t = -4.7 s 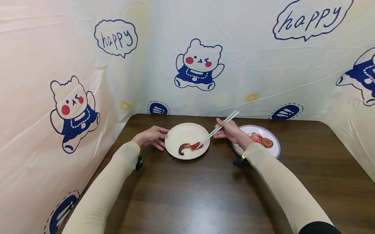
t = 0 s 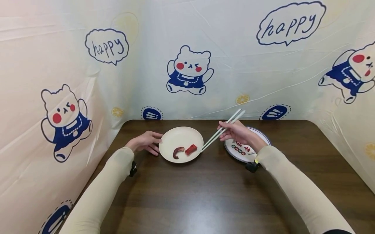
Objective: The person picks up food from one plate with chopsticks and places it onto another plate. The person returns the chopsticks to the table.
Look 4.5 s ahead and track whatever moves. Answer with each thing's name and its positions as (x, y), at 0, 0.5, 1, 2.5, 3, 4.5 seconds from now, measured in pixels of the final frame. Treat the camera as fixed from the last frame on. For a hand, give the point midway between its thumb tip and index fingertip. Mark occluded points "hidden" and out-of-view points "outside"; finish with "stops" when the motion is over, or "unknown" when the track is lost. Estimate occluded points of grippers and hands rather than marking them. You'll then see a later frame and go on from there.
pale green chopsticks: (223, 130) (226, 129) (229, 129) (243, 128) (249, 129) (265, 129)
right hand: (213, 126) (217, 125) (221, 124) (235, 124) (242, 125) (256, 124)

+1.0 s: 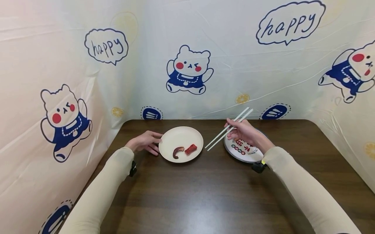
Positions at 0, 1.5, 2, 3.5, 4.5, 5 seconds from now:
pale green chopsticks: (229, 129) (243, 128) (249, 129) (265, 128) stops
right hand: (221, 123) (235, 124) (241, 124) (256, 124) (260, 122) (256, 123)

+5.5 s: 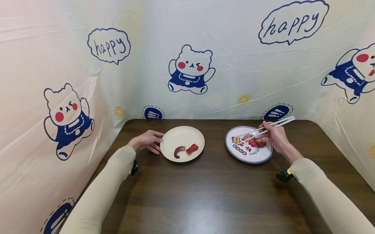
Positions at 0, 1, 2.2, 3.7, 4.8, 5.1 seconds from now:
pale green chopsticks: (267, 129) (265, 127) (263, 126) (257, 124) stops
right hand: (256, 124) (255, 123) (251, 123) (247, 121) stops

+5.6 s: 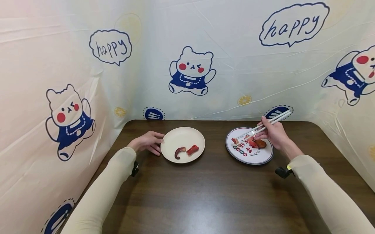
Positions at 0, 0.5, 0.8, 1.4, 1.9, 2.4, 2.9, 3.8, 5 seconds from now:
pale green chopsticks: (263, 126) (261, 125) (259, 125) (254, 122) (249, 121) (242, 120) (237, 119) (229, 120) (220, 121)
striped pork belly piece: (236, 141) (235, 140) (235, 140) (232, 140) (228, 139) (222, 138) (217, 137) (209, 137) (199, 139)
right hand: (255, 122) (255, 120) (253, 119) (248, 117) (243, 116) (236, 115) (232, 113) (223, 113) (213, 117)

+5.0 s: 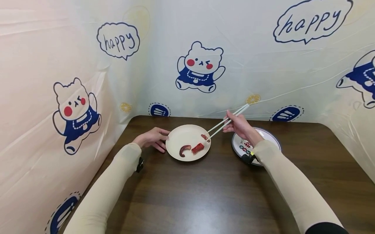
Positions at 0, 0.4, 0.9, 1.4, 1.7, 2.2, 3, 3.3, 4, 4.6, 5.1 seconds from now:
pale green chopsticks: (227, 120) (225, 121) (222, 123) (220, 124) (219, 124) (219, 124) (219, 122) stops
striped pork belly piece: (205, 137) (202, 138) (199, 137) stops
right hand: (220, 116) (217, 116) (215, 117) (213, 118) (213, 118) (212, 118) (211, 117) stops

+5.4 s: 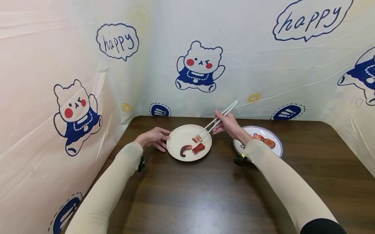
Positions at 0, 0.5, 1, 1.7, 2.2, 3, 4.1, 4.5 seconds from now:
pale green chopsticks: (217, 120) (217, 121) (218, 121) (223, 120) (224, 121) (232, 120) (243, 121) (247, 122)
right hand: (210, 115) (209, 114) (211, 115) (215, 114) (217, 114) (224, 115) (235, 114) (240, 116)

